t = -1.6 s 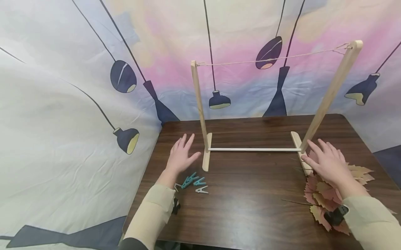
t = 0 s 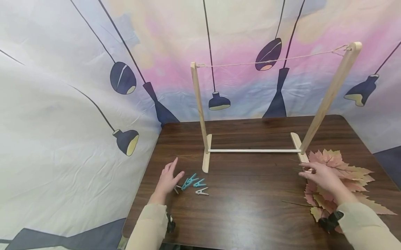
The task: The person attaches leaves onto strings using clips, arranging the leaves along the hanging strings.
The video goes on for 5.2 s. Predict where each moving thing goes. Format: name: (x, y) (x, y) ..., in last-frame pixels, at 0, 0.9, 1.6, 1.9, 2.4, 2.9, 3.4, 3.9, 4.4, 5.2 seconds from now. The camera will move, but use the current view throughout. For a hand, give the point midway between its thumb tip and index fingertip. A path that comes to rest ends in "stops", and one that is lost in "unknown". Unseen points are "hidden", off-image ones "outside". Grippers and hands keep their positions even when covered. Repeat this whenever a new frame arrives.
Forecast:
gray clothespin: (177, 189) (177, 189) (177, 189) (177, 189) (177, 189) (177, 186) (176, 178) (177, 172) (179, 168) (180, 167)
left hand: (175, 165) (172, 180) (173, 187) (175, 188) (174, 191) (174, 188) (173, 179) (173, 174) (175, 171) (177, 170)
right hand: (295, 170) (291, 185) (290, 186) (290, 187) (291, 188) (290, 189) (293, 194) (291, 200) (291, 204) (291, 207)

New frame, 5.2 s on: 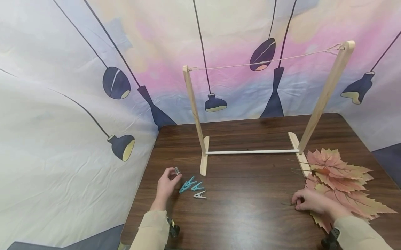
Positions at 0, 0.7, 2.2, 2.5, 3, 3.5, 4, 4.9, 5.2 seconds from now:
gray clothespin: (177, 171) (176, 169) (174, 162) (175, 161) (178, 154) (177, 145) (181, 136) (186, 111) (184, 105)
red-orange maple leaf: (323, 218) (323, 218) (309, 196) (302, 192) (293, 184) (287, 174) (285, 175) (278, 172) (272, 168)
left hand: (174, 173) (173, 172) (169, 161) (170, 159) (171, 152) (171, 142) (176, 133) (181, 108) (178, 101)
right hand: (290, 208) (289, 203) (284, 173) (284, 168) (281, 161) (283, 152) (277, 150) (268, 143) (265, 136)

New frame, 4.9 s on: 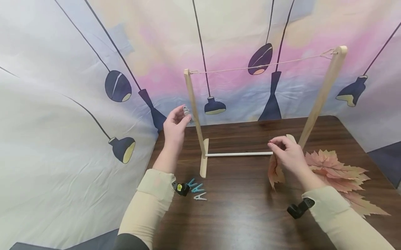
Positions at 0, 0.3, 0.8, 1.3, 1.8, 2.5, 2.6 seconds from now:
gray clothespin: (187, 112) (185, 107) (190, 98) (189, 85) (190, 76) (195, 61) (197, 58)
red-orange maple leaf: (276, 171) (271, 167) (260, 158) (253, 148) (245, 144) (236, 137) (234, 136)
left hand: (182, 110) (179, 103) (183, 94) (183, 80) (184, 70) (190, 55) (192, 53)
right hand: (266, 144) (263, 137) (252, 128) (243, 116) (235, 111) (223, 101) (222, 100)

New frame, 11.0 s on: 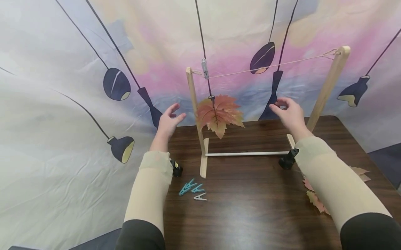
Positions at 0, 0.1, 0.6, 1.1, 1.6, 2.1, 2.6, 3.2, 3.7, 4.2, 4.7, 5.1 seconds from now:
left hand: (177, 107) (177, 109) (178, 118) (178, 126) (180, 137) (179, 146) (177, 152) (180, 162) (178, 175) (183, 183) (185, 186) (186, 187)
right hand: (270, 101) (270, 102) (273, 111) (274, 119) (275, 126) (276, 133) (277, 137) (278, 142) (280, 146) (281, 149) (282, 151) (283, 152)

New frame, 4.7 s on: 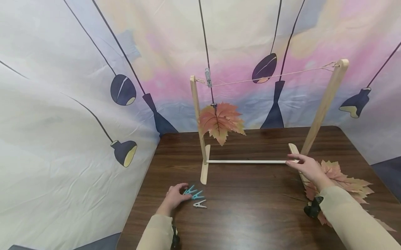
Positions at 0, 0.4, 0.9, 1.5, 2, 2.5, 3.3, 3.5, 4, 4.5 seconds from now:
teal clothespin: (186, 193) (186, 193) (185, 193) (186, 193) (183, 191) (180, 186) (180, 182) stops
left hand: (185, 191) (186, 192) (184, 193) (185, 193) (182, 192) (177, 186) (177, 181) (178, 180) stops
right hand: (283, 159) (284, 160) (287, 164) (289, 168) (291, 170) (292, 171) (290, 185) (291, 188) (291, 197) (294, 201)

